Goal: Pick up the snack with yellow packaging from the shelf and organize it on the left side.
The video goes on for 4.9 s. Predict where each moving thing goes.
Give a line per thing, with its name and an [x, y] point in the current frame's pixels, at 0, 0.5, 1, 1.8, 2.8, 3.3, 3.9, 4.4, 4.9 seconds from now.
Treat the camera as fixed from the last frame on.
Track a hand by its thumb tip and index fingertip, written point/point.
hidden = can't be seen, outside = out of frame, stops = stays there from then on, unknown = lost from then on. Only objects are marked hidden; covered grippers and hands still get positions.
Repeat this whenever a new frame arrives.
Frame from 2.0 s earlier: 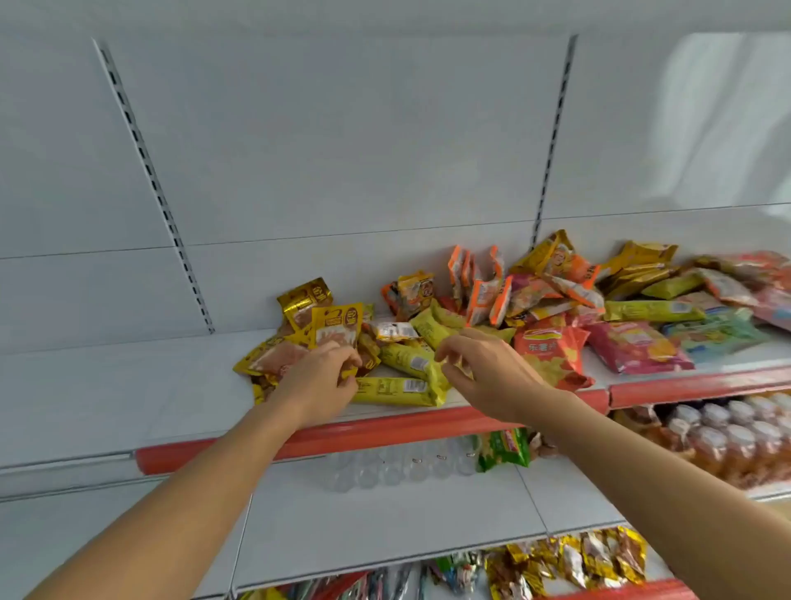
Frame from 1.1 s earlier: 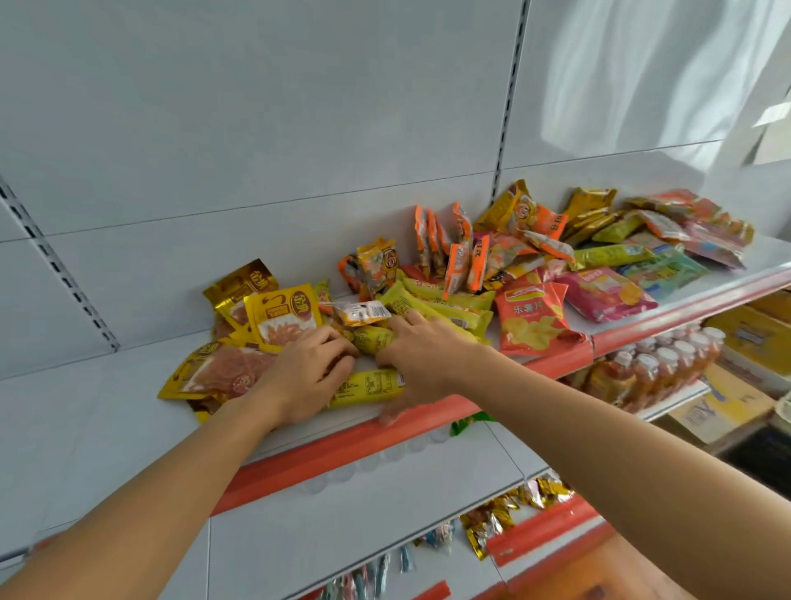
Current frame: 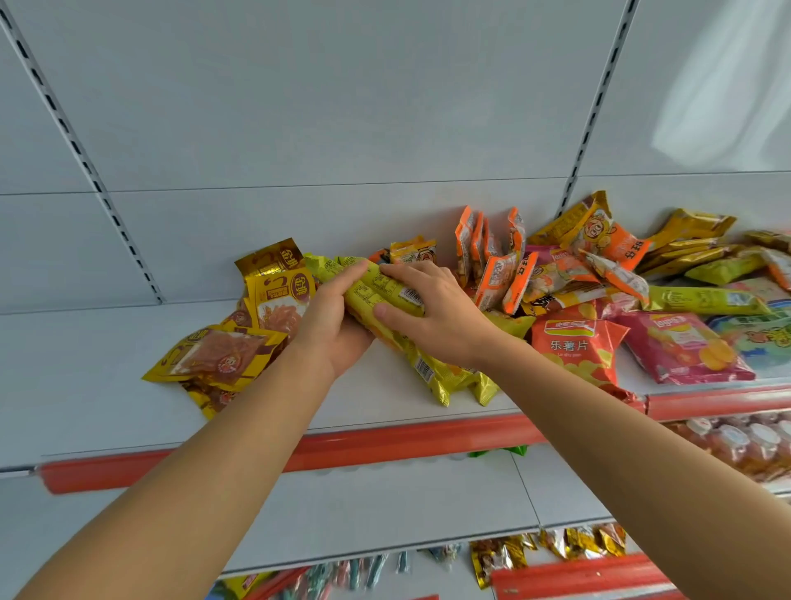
pair of long yellow-green snack packs: [368, 297] [351, 315] [327, 310] outside outside hidden hidden hidden hidden
pair of long yellow-green snack packs: [442, 365] [437, 350] [426, 351] [149, 292] outside stops
bunch of long yellow-green snack packs: [509, 324] [509, 324] [509, 324] [509, 324] [509, 324] [509, 324] [442, 317] [339, 286] [175, 277]
left hand: [369, 263]/[390, 265] [359, 286]/[367, 287] [336, 275]/[343, 282] outside outside [186, 298]/[207, 269] [385, 344]/[389, 323] [367, 259]/[392, 259] [231, 254]/[227, 260]
right hand: [377, 306]/[384, 265] [411, 366]/[432, 319] [413, 387]/[412, 300] [116, 319]/[138, 234] outside [264, 304]/[284, 275] [443, 345]/[462, 294] [330, 309]/[343, 272] [332, 316]/[352, 276]

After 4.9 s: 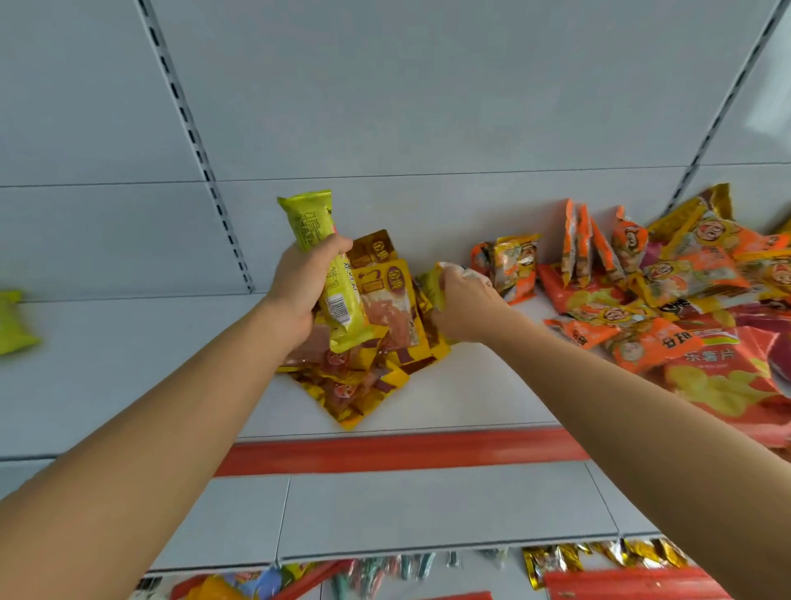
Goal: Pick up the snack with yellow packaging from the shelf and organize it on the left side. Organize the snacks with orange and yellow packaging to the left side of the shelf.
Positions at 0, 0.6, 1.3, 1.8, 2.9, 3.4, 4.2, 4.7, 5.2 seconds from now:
pair of long yellow-green snack packs: [10, 322] [10, 322] [10, 322] outside outside stops
bunch of long yellow-green snack packs: [329, 270] [114, 297] outside outside outside stops
long yellow-green snack pack: [433, 287] [227, 251] outside outside stops
bunch of orange and white snack packets: [645, 344] [645, 344] [645, 344] [645, 344] [645, 344] [645, 344] [640, 330] [602, 319] [574, 302]
bunch of yellow-brown and orange snack packets: hidden hidden hidden hidden hidden hidden [696, 269] [696, 269] [670, 267]
red potato chip bag: [723, 377] [723, 377] [723, 377] [723, 377] [723, 377] [723, 377] [723, 377] [660, 354] [649, 354]
white-backed orange snack packet: hidden hidden hidden hidden hidden hidden outside [775, 312] [746, 354]
left hand: [354, 245]/[344, 251] [137, 303]/[112, 280] outside outside outside [361, 312]/[353, 263] [638, 350]/[628, 296] [597, 341]/[607, 291] [566, 318]/[571, 284]
right hand: [434, 311]/[448, 270] [223, 271]/[225, 239] outside/[3, 301] outside/[7, 314] [110, 331]/[136, 298] [445, 340]/[464, 301] [677, 351]/[687, 313] [634, 317]/[633, 298] [709, 274]/[677, 244]

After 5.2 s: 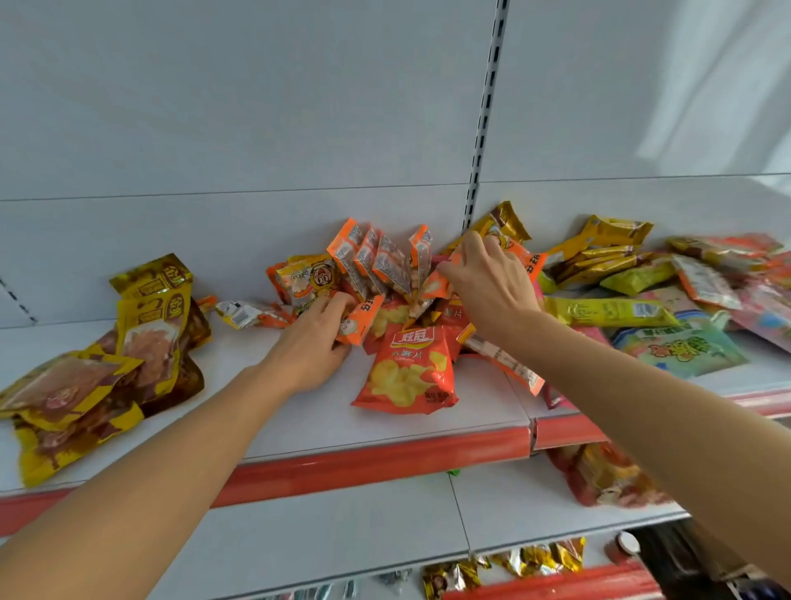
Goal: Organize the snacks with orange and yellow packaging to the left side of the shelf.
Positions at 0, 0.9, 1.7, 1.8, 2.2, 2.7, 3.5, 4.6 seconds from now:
bunch of orange and white snack packets: [356, 320] [37, 258] outside outside outside outside stops
bunch of yellow-brown and orange snack packets: [442, 282] [147, 225] outside outside outside outside stops
bunch of yellow and orange snack packets: [304, 280] [304, 280] [304, 280] [304, 280] [304, 280] [308, 286] [315, 295] outside
stack of orange-edged snack packets: [379, 257] [379, 257] [379, 257] [379, 257] [379, 257] [379, 257] [337, 273] outside
left hand: [352, 337]/[357, 302] [96, 254]/[49, 220] outside outside outside [86, 296]/[119, 264] [325, 301]/[305, 255] outside
right hand: [478, 288]/[448, 260] [163, 221]/[184, 210] outside outside outside [174, 293]/[184, 281] [325, 309]/[357, 246] outside

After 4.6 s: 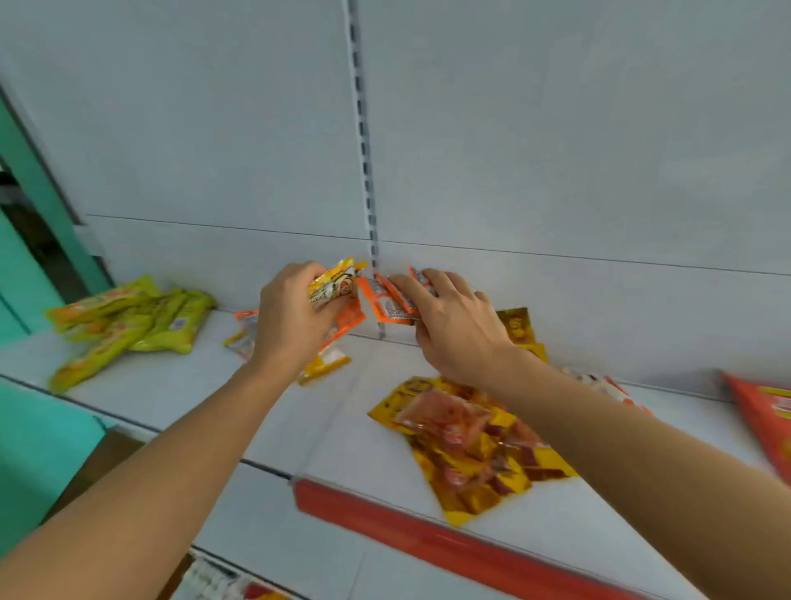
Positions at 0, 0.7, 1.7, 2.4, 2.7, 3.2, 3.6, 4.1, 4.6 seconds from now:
bunch of orange and white snack packets: [245, 334] [232, 325] hidden hidden hidden hidden hidden hidden hidden
bunch of yellow-brown and orange snack packets: [319, 362] [272, 360] [319, 365] hidden hidden hidden hidden hidden hidden
bunch of yellow and orange snack packets: [336, 291] [293, 349] hidden hidden hidden hidden hidden hidden hidden
stack of orange-edged snack packets: [398, 297] [332, 335] [266, 318] stops
left hand: [341, 301]/[325, 288] [289, 380]/[291, 336] [604, 394]/[597, 346] outside outside outside outside outside outside
right hand: [415, 322]/[393, 273] [310, 368]/[321, 310] [693, 437]/[714, 377] outside outside outside outside outside outside

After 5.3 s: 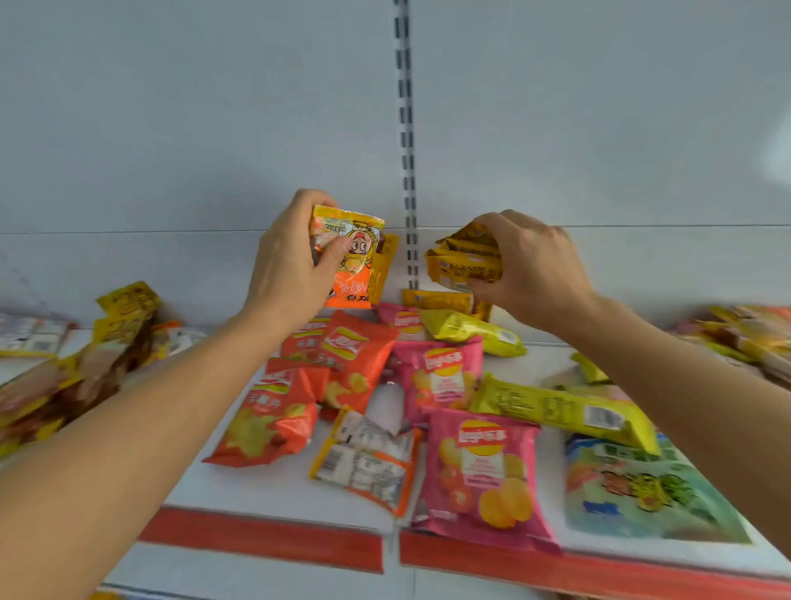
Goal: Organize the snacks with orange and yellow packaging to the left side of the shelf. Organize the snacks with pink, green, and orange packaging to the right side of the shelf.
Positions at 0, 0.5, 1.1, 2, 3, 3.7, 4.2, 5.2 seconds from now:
orange and yellow cartoon snack packets: [349, 257] outside outside outside outside outside outside hidden
stack of golden-yellow snack packets: [467, 257] [84, 283] outside outside outside outside outside hidden
small white and orange snack packet: [177, 340] [177, 340] [177, 340] [177, 340] [177, 340] [137, 317] [102, 297] outside
left hand: [349, 235]/[333, 209] outside outside outside outside outside [3, 370]/[20, 334] [164, 328]/[188, 288]
right hand: [469, 278]/[472, 230] [98, 301]/[67, 261] outside outside outside [76, 371]/[86, 352] [113, 311]/[119, 298] [218, 347]/[255, 326]

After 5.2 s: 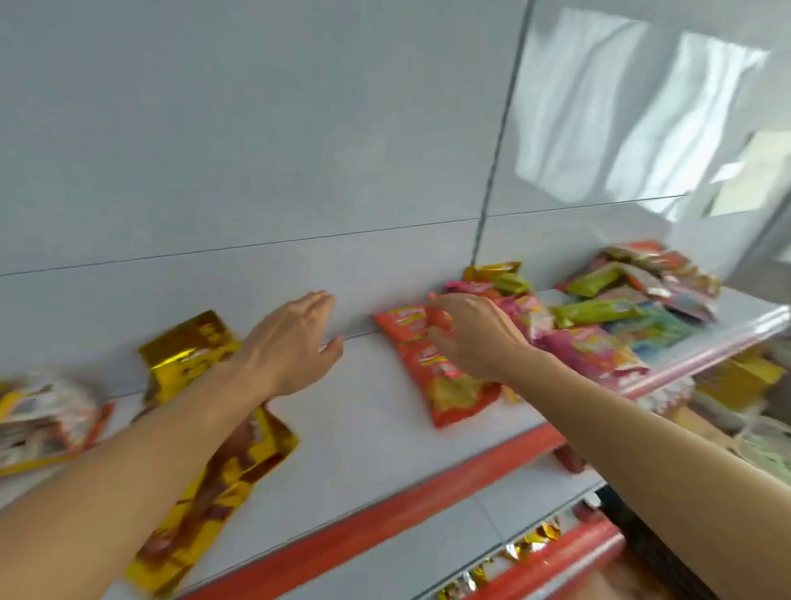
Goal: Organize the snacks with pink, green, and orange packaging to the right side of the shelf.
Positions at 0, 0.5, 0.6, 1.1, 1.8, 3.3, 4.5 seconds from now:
handful of yellow, white and orange snack packets: [643, 272] [643, 272] [643, 272] [643, 277] [613, 253] [611, 240] [645, 233]
left hand: [341, 332]/[329, 293] [607, 324]/[577, 294] [627, 321]/[594, 293] [659, 263]/[621, 254] [636, 236]/[624, 247] [636, 230]/[620, 222] [679, 224]/[660, 217]
right hand: [431, 324]/[431, 306] [665, 327]/[655, 307] [683, 324]/[673, 303] [674, 282]/[664, 254] [657, 269]/[643, 245] [651, 266]/[630, 256] [689, 265]/[678, 248]

